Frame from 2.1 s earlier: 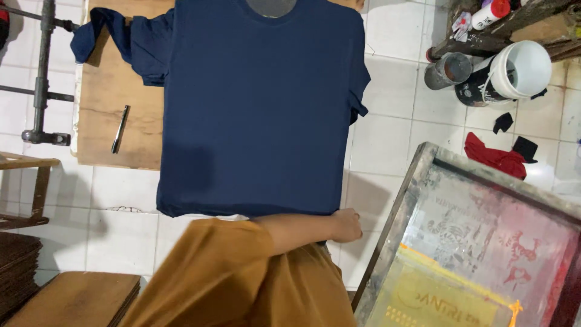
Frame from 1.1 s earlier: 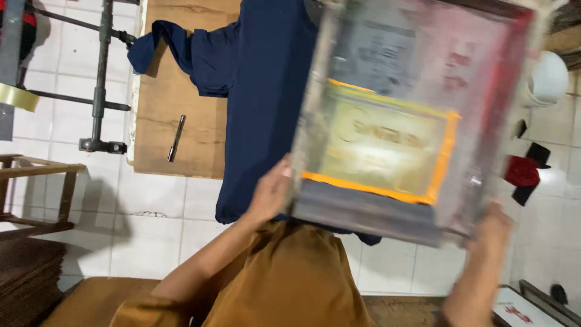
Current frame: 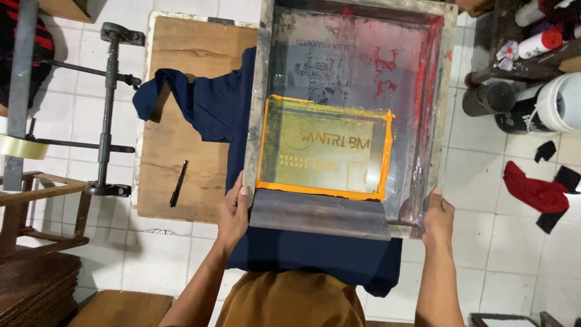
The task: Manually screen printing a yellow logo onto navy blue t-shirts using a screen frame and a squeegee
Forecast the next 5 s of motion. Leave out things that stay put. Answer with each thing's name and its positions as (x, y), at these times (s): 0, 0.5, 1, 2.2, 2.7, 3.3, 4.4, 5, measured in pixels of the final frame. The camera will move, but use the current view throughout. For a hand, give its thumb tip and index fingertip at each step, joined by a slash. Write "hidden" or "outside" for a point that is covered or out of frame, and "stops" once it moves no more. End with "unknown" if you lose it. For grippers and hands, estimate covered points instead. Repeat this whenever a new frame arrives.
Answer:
wooden screen printing frame: (350, 116) (357, 118) (355, 120) (347, 118) (344, 118) (347, 121) (349, 106) (346, 101)
dark gray squeegee: (319, 214) (324, 214) (323, 215) (316, 216) (317, 215) (317, 206) (338, 150) (339, 142)
right hand: (436, 193)/(422, 203) (441, 187)/(435, 207) (441, 188)/(435, 202) (436, 194)/(427, 198) (436, 193)/(422, 200) (311, 217)/(311, 198) (333, 154)/(327, 143) (334, 147)/(331, 141)

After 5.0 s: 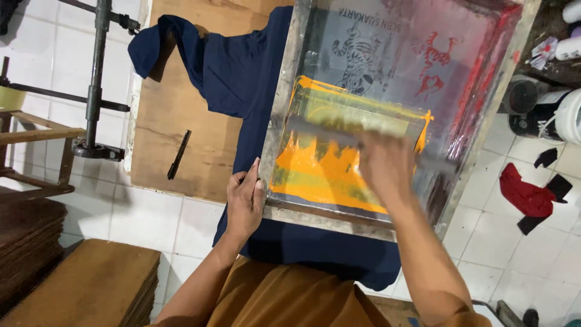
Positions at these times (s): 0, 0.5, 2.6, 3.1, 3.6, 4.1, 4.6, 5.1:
wooden screen printing frame: (392, 104) (383, 122) outside outside (521, 302) (398, 153) (390, 128) (386, 127)
dark gray squeegee: (370, 145) (345, 211) outside outside outside (336, 248) (338, 227) (335, 222)
left hand: (257, 182)/(257, 160) (257, 183)/(257, 161) outside outside/(379, 318) outside/(366, 297) (263, 219)/(265, 196) (260, 194)/(261, 174) (262, 191)/(261, 171)
right hand: (364, 150)/(361, 143) (336, 210)/(331, 201) unknown

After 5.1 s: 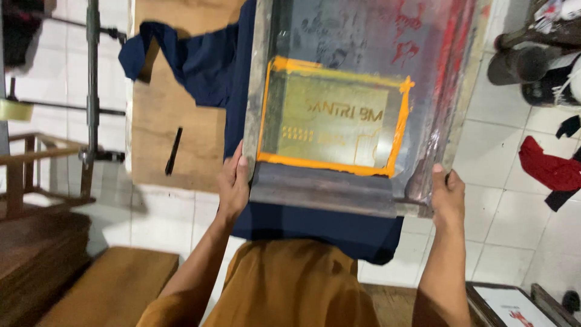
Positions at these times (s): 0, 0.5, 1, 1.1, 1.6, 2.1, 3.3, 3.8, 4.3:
wooden screen printing frame: (361, 86) (372, 90) (367, 88) (363, 85) (362, 84) (363, 88) (368, 74) (361, 75) (361, 77)
dark gray squeegee: (322, 189) (324, 190) (324, 189) (322, 187) (322, 188) (320, 186) (345, 123) (332, 163) (344, 118)
right hand: (437, 166)/(433, 169) (441, 166)/(439, 182) (439, 166)/(433, 178) (437, 170)/(436, 168) (434, 165)/(429, 166) (311, 205)/(311, 186) (339, 131)/(329, 120) (326, 170)/(317, 161) (340, 129)/(328, 113)

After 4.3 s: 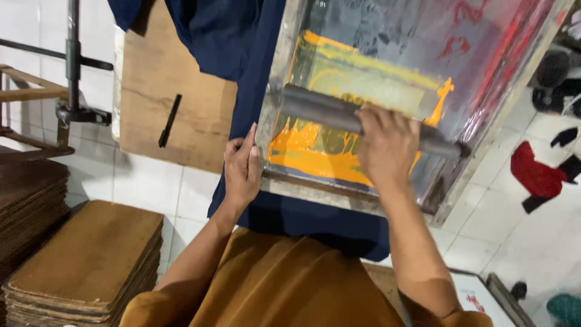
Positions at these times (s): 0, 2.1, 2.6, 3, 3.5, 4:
wooden screen printing frame: (404, 80) outside (520, 320) outside (463, 150) (405, 78)
dark gray squeegee: (374, 123) outside outside outside (354, 240) (335, 188)
left hand: (251, 149)/(251, 126) (344, 277)/(354, 253) (357, 268)/(370, 244) (371, 280)/(387, 254) (282, 194)/(288, 174) (253, 148)/(257, 127)

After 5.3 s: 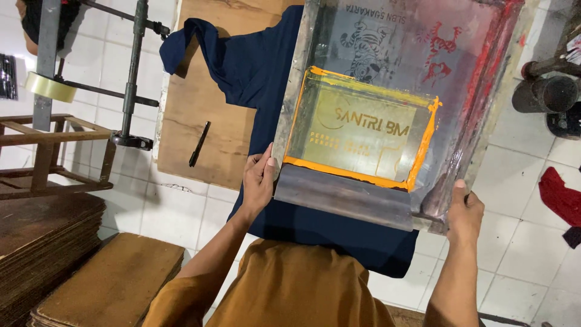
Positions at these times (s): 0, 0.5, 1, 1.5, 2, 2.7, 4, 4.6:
wooden screen printing frame: (398, 102) (396, 99) (386, 104) (394, 104) (395, 101) (395, 87) (396, 93) (397, 96)
dark gray squeegee: (344, 196) (343, 195) (341, 193) (344, 194) (371, 163) (390, 85) (369, 156) (344, 194)
right hand: (461, 182)/(466, 209) (461, 182)/(460, 204) (460, 183)/(452, 190) (410, 192)/(439, 177) (352, 172)/(356, 157) (374, 93)/(382, 85) (354, 161)/(348, 149) (451, 177)/(462, 186)

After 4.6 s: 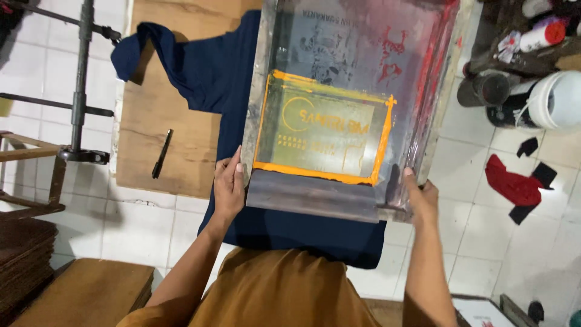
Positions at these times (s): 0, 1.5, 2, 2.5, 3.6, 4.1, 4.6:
wooden screen printing frame: (354, 98) (487, 294) (503, 300) (517, 305) (346, 88) (348, 89) (355, 93)
dark gray squeegee: (313, 194) outside outside outside (306, 190) (308, 190) (313, 189)
left hand: (237, 167)/(238, 147) (332, 272)/(335, 244) (337, 275)/(343, 244) (339, 281)/(346, 248) (233, 155)/(231, 137) (231, 155)/(230, 137) (233, 156)/(233, 140)

